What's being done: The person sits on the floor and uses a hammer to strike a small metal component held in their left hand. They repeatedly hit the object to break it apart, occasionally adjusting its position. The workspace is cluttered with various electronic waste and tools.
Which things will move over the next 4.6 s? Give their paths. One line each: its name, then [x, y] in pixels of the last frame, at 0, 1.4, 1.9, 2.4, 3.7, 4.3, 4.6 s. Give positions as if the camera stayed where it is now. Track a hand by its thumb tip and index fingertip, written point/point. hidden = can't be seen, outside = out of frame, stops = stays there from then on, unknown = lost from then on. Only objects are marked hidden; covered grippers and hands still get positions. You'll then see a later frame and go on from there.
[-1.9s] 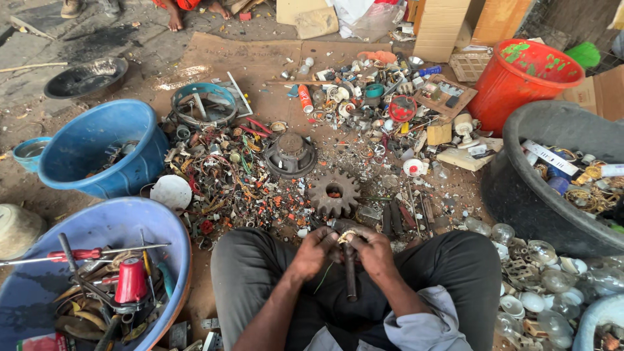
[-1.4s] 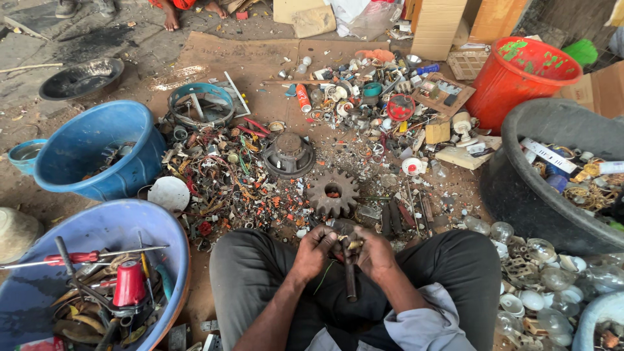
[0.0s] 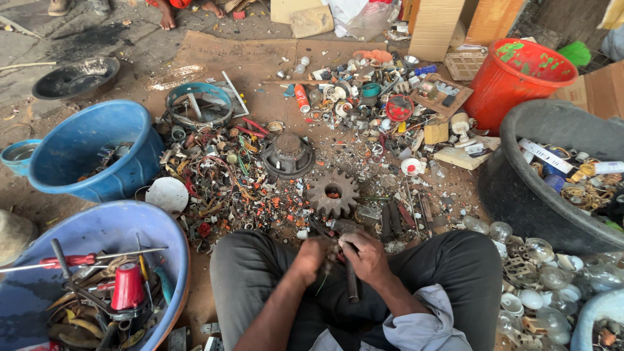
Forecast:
small brass-colored component: [334, 249] [342, 237] [340, 243] [337, 252] [333, 227] [343, 231] [345, 232]
left hand: [331, 240]/[336, 247] [342, 235]/[342, 238] [341, 240]/[340, 246] [337, 243]/[339, 246] [326, 223]/[332, 222] [340, 229]/[341, 229] [340, 230]/[342, 229]
right hand: [345, 243]/[344, 238] [357, 243]/[357, 237] [347, 243]/[339, 243] [345, 250]/[343, 259] [345, 240]/[347, 226] [347, 236]/[346, 231] [349, 234]/[347, 233]

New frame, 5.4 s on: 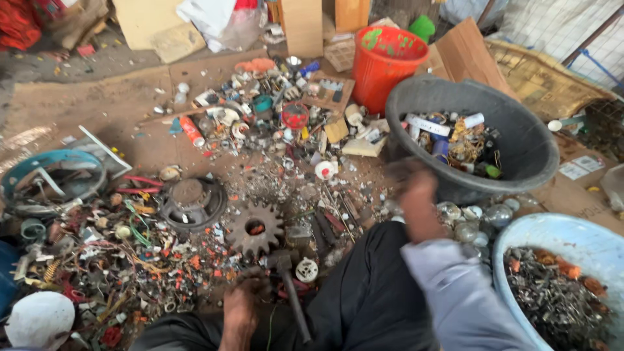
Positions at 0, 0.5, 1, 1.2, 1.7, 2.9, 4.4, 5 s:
hammer with dark handle: [292, 292] [292, 292] [292, 292] [292, 292] [292, 292] [292, 292] [292, 292] [307, 285]
left hand: [255, 274]/[259, 269] [226, 275]/[243, 265] [235, 281]/[238, 272] [196, 277]/[193, 269] [254, 283]/[250, 284] [226, 266]/[240, 260] [168, 269]/[174, 270] [212, 263]/[213, 265]
right hand: [399, 174]/[392, 168] [291, 268]/[291, 264] [289, 276]/[292, 267] [290, 277]/[292, 268] [295, 251]/[298, 245] [255, 273]/[257, 264] [285, 254]/[289, 250] [291, 276]/[298, 254]

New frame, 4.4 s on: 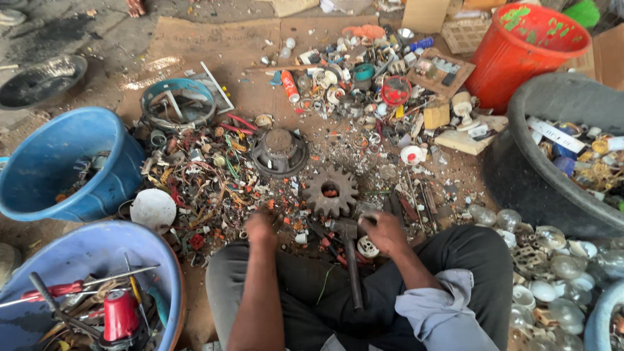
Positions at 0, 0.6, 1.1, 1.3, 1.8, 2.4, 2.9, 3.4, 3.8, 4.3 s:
hammer with dark handle: [352, 262] [371, 255] [360, 265] [355, 267] stops
white rectangular component with wires: hidden hidden hidden hidden hidden [353, 214] [352, 223] [345, 221] [318, 215] [300, 216]
left hand: [255, 202]/[257, 204] [289, 209]/[288, 211] [314, 208]/[308, 208] [317, 209]/[311, 209] [319, 211]/[314, 209] [349, 218]/[350, 211] [346, 227]/[345, 223] [338, 224]/[337, 222] [320, 215]/[319, 209] [300, 208]/[298, 199]
right hand: [360, 220]/[363, 218] [358, 242]/[369, 225] [348, 251]/[362, 231] [366, 218]/[367, 218] [371, 210]/[369, 198] [358, 213]/[356, 207] [358, 222]/[353, 220] [353, 225]/[349, 225] [386, 198]/[383, 192] [372, 194]/[373, 191]

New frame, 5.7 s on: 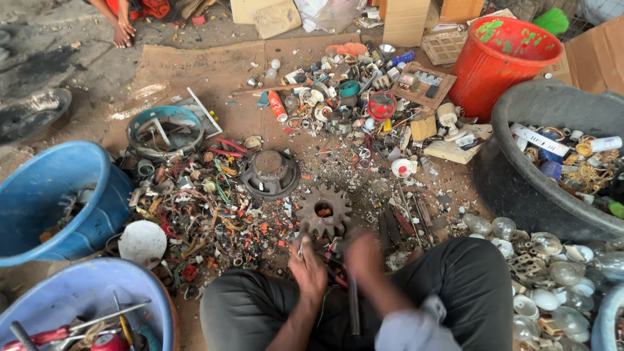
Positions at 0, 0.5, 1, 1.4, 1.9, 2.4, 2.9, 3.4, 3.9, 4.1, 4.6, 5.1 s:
white rectangular component with wires: [310, 248] [313, 252] [316, 252] [314, 253] [315, 253] [316, 261] [315, 269] [318, 256] [323, 259] [321, 263] [318, 266] [322, 259]
small thin screwdriver: hidden [323, 253] [328, 253] [340, 247] [327, 252] [333, 259] [333, 264] [330, 254] [334, 257] [332, 259] [332, 261] [331, 256]
left hand: [304, 242]/[306, 232] [303, 248]/[303, 233] [303, 237]/[312, 235] [304, 244]/[309, 236] [310, 234]/[317, 242] [318, 236]/[325, 251] [318, 237]/[326, 254] [308, 229]/[315, 242] [318, 232]/[322, 233] [314, 232]/[319, 250] [315, 232]/[327, 248] [312, 230]/[318, 251]
right hand: [344, 245]/[344, 236] [327, 262]/[323, 247] [325, 256]/[325, 248] [339, 247]/[338, 239] [329, 257]/[328, 251] [336, 267]/[333, 263] [335, 271]/[329, 265] [334, 259]/[332, 253] [333, 261]/[333, 255] [329, 265]/[331, 259] [330, 268]/[330, 260] [331, 260]/[330, 247]

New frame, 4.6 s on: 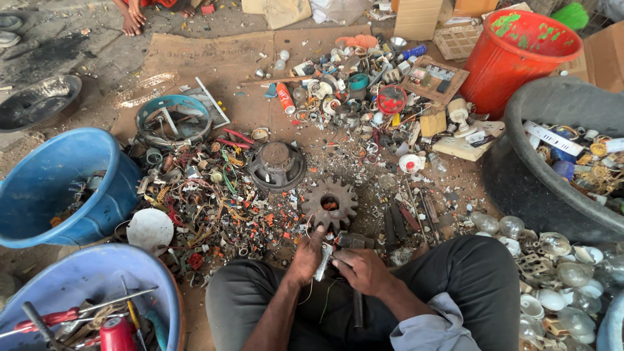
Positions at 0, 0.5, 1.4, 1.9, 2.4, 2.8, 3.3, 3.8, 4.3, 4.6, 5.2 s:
white rectangular component with wires: [323, 261] [327, 254] [320, 256] [324, 254] [327, 258] [329, 248] stops
small thin screwdriver: [337, 257] [336, 252] [338, 249] [330, 244] [362, 216] [337, 245] [337, 242] [346, 240] [338, 243] [340, 244] [341, 247]
left hand: [321, 227]/[332, 243] [317, 225]/[323, 247] [309, 226]/[316, 222] [315, 226]/[320, 233] [321, 236]/[331, 251] [332, 256]/[335, 244] [331, 252]/[331, 242] [330, 250]/[331, 246] [332, 251]/[330, 238] [336, 249]/[325, 239] [343, 248]/[335, 240]
right hand: [335, 264]/[335, 256] [336, 256]/[335, 243] [342, 252]/[337, 239] [339, 257]/[331, 240] [365, 229]/[363, 215] [349, 255]/[338, 240] [352, 253]/[341, 239] [355, 245]/[348, 233] [348, 253]/[339, 237] [346, 253]/[340, 238] [342, 254]/[338, 243]

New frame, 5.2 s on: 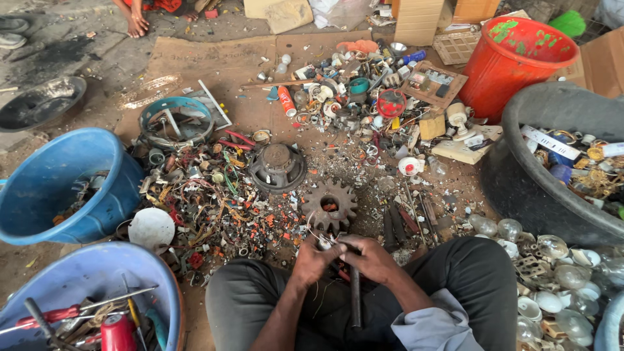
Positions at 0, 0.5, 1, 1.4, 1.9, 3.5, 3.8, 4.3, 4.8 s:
white rectangular component with wires: [326, 244] [332, 247] [336, 246] [335, 253] [329, 246] [314, 236] [296, 234] [204, 197] [204, 197]
small thin screwdriver: [341, 246] [343, 241] [345, 237] [343, 236] [336, 256] [394, 228] [379, 239] [368, 243] hidden
left hand: [343, 247]/[335, 239] [347, 261]/[337, 233] [330, 234]/[338, 239] [331, 236]/[336, 244] [314, 230]/[323, 238] [310, 225]/[311, 223] [290, 222]/[291, 216] [269, 219]/[259, 216] [308, 222]/[300, 212]
right hand: [342, 253]/[338, 242] [341, 248]/[337, 253] [339, 247]/[336, 251] [335, 244]/[336, 251] [327, 261]/[335, 261] [396, 236]/[396, 229] [373, 247]/[376, 238] [366, 250]/[369, 243] [388, 189]/[393, 186]

